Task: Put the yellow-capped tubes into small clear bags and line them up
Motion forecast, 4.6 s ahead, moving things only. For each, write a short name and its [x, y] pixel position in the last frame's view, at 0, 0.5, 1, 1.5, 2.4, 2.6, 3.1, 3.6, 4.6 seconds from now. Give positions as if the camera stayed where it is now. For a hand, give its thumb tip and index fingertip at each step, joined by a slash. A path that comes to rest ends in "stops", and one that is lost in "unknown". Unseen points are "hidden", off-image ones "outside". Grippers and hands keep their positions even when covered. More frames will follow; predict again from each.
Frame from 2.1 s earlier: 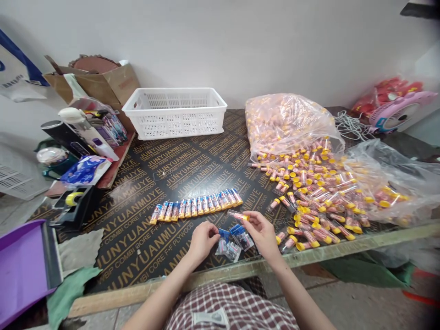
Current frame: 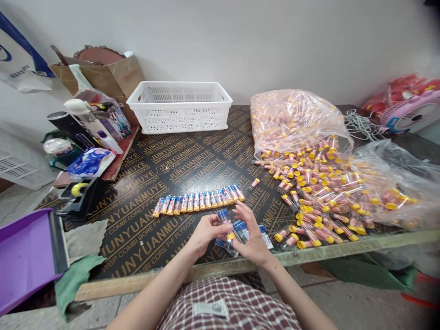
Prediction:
yellow-capped pink tube: [228, 230] [233, 234] [233, 235] [220, 201] hidden hidden hidden hidden hidden
small clear bag with blue header: [225, 224] [231, 229] [232, 230] [219, 198] hidden hidden hidden hidden hidden
yellow-capped pink tube: [255, 182] [255, 182] [255, 182] [255, 182] [265, 204] [262, 208] [232, 216] [227, 220] [231, 235]
small clear bag with blue header: hidden hidden hidden hidden [221, 230] [222, 230] [215, 215] [214, 213] [230, 232]
left hand: [233, 227]/[231, 222] [234, 223]/[237, 227] [236, 225]/[236, 229] [227, 197]/[220, 197] [215, 226]/[212, 228] [214, 224]/[212, 227] [212, 210]/[211, 212] [207, 205]/[207, 210] [234, 228]/[233, 231]
right hand: [236, 236]/[237, 208] [239, 244]/[232, 212] [238, 244]/[235, 211] [253, 196]/[250, 178] [261, 203]/[257, 197] [257, 208]/[255, 200] [241, 228]/[238, 219] [236, 233]/[232, 222] [236, 246]/[234, 213]

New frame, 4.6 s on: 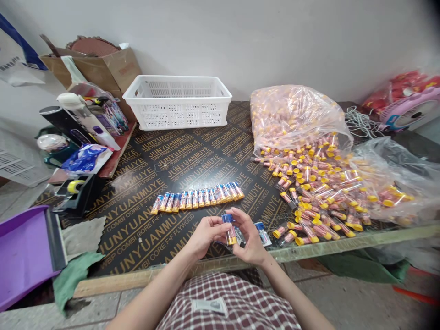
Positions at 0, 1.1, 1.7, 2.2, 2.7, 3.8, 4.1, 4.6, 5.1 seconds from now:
yellow-capped pink tube: [230, 234] [215, 195] hidden hidden hidden hidden hidden hidden hidden
small clear bag with blue header: [229, 229] [213, 192] hidden hidden hidden hidden hidden hidden hidden
yellow-capped pink tube: [286, 198] [286, 198] [293, 193] [269, 202] [244, 215] [236, 213] [233, 213] [226, 225] [232, 232]
small clear bag with blue header: hidden hidden [229, 235] [229, 235] [228, 234] [214, 209] [214, 208] [224, 220] [230, 227]
left hand: [233, 225]/[232, 229] [220, 191]/[211, 184] [226, 236]/[217, 233] [219, 230]/[219, 233] [221, 232]/[214, 231] [211, 204]/[208, 207] [209, 203]/[208, 207] [226, 214]/[227, 211] [234, 224]/[232, 225]
right hand: [235, 243]/[233, 211] [241, 226]/[248, 200] [280, 199]/[282, 191] [264, 204]/[261, 195] [243, 219]/[240, 214] [243, 223]/[241, 216] [240, 225]/[237, 217] [233, 233]/[232, 209] [236, 242]/[233, 210]

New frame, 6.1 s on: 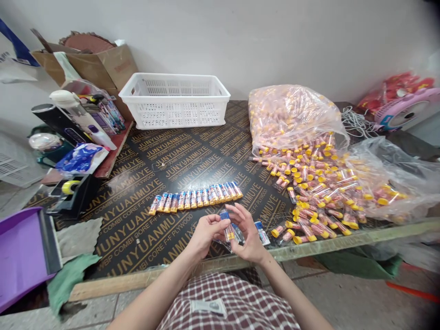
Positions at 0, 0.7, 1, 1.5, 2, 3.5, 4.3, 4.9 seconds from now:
yellow-capped pink tube: [229, 231] [208, 196] hidden hidden hidden hidden hidden hidden
small clear bag with blue header: [228, 226] [208, 193] hidden hidden hidden hidden hidden hidden
yellow-capped pink tube: [278, 231] [278, 231] [275, 227] [256, 209] [237, 212] [210, 221] [214, 228] [220, 233]
small clear bag with blue header: hidden hidden [226, 234] [227, 233] [217, 214] [209, 218] [214, 223] [220, 228]
left hand: [231, 220]/[225, 222] [219, 206]/[211, 212] [220, 230]/[218, 234] [219, 232]/[218, 233] [214, 209]/[212, 210] [209, 220]/[213, 217] [216, 218]/[216, 219] [223, 222]/[223, 226]
right hand: [232, 240]/[236, 206] [278, 227]/[268, 216] [280, 231]/[271, 228] [256, 212]/[253, 206] [243, 220]/[242, 212] [211, 223]/[206, 224] [223, 235]/[216, 206] [227, 243]/[221, 209]

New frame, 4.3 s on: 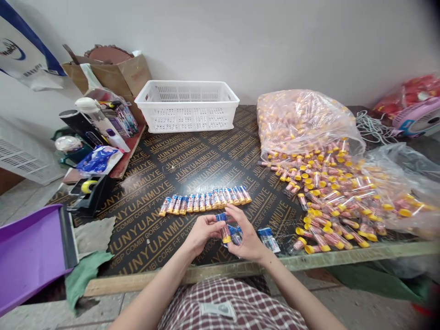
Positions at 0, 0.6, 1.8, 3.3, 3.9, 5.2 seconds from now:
yellow-capped pink tube: [225, 232] [231, 237] [211, 201] hidden hidden hidden
small clear bag with blue header: [223, 227] [229, 232] [210, 198] hidden hidden hidden
yellow-capped pink tube: [299, 244] [299, 244] [299, 244] [248, 212] [238, 214] [233, 238]
small clear bag with blue header: hidden hidden hidden [232, 233] [219, 211] [232, 233]
left hand: [226, 223]/[226, 224] [233, 227]/[232, 231] [223, 206]/[217, 214] [226, 229]/[223, 231] [213, 206]/[213, 211] [236, 230]/[237, 231]
right hand: [232, 240]/[226, 210] [236, 248]/[231, 214] [290, 223]/[287, 215] [254, 219]/[252, 212] [246, 227]/[244, 218] [239, 249]/[232, 217]

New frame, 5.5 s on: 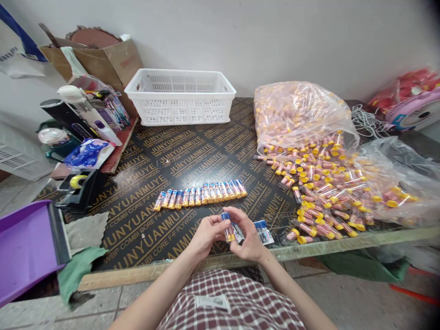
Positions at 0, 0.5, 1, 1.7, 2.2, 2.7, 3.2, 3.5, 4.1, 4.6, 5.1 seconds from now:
yellow-capped pink tube: [229, 230] [198, 193] hidden hidden hidden hidden hidden hidden hidden hidden hidden
small clear bag with blue header: [228, 225] [198, 191] hidden hidden hidden hidden hidden hidden hidden hidden hidden
yellow-capped pink tube: [292, 236] [292, 236] [291, 234] [291, 232] [258, 216] [234, 214] [222, 217] [221, 225] [229, 233] [228, 233] [208, 212]
small clear bag with blue header: hidden hidden hidden [229, 229] [225, 218] [213, 208] [215, 211] [218, 217] [228, 229] [227, 228] [207, 208]
left hand: [232, 223]/[231, 225] [205, 187]/[195, 182] [215, 181]/[216, 185] [226, 226]/[220, 228] [221, 216]/[213, 215] [207, 202]/[207, 207] [213, 205]/[214, 206] [218, 209]/[218, 210] [232, 227]/[232, 225] [231, 227]/[231, 225] [213, 206]/[207, 204]
right hand: [234, 241]/[228, 210] [246, 224]/[247, 202] [281, 218]/[280, 208] [291, 234]/[285, 231] [253, 216]/[255, 212] [240, 224]/[235, 213] [230, 227]/[223, 217] [229, 232]/[222, 219] [234, 243]/[227, 212] [233, 244]/[228, 212] [234, 236]/[241, 203]

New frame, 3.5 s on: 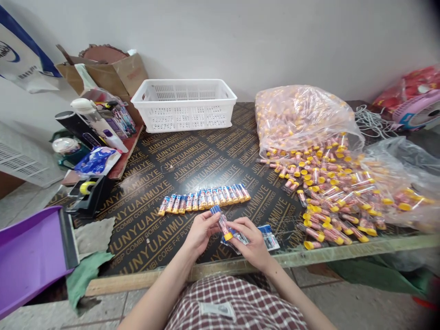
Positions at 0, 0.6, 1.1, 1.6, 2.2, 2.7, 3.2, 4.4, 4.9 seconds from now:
yellow-capped pink tube: [225, 229] [233, 238] [232, 238] [211, 216] hidden hidden hidden hidden hidden
small clear bag with blue header: [221, 222] [232, 234] [231, 233] [211, 213] hidden hidden hidden hidden hidden
yellow-capped pink tube: [313, 245] [313, 245] [313, 245] [313, 245] [302, 229] [296, 221] [260, 220] [230, 220] [231, 237]
small clear bag with blue header: hidden hidden hidden hidden hidden [234, 236] [234, 236] [218, 212] [228, 230]
left hand: [222, 214]/[222, 215] [236, 231]/[236, 230] [235, 231]/[235, 230] [217, 211]/[210, 208] [221, 215]/[214, 222] [228, 230]/[226, 235] [226, 232]/[227, 235] [210, 204]/[214, 210] [232, 224]/[235, 224]
right hand: [233, 237]/[226, 224] [238, 248]/[230, 216] [238, 249]/[231, 216] [238, 241]/[244, 207] [295, 223]/[297, 216] [292, 219]/[291, 217] [257, 220]/[259, 219] [240, 231]/[235, 222] [238, 245]/[234, 213]

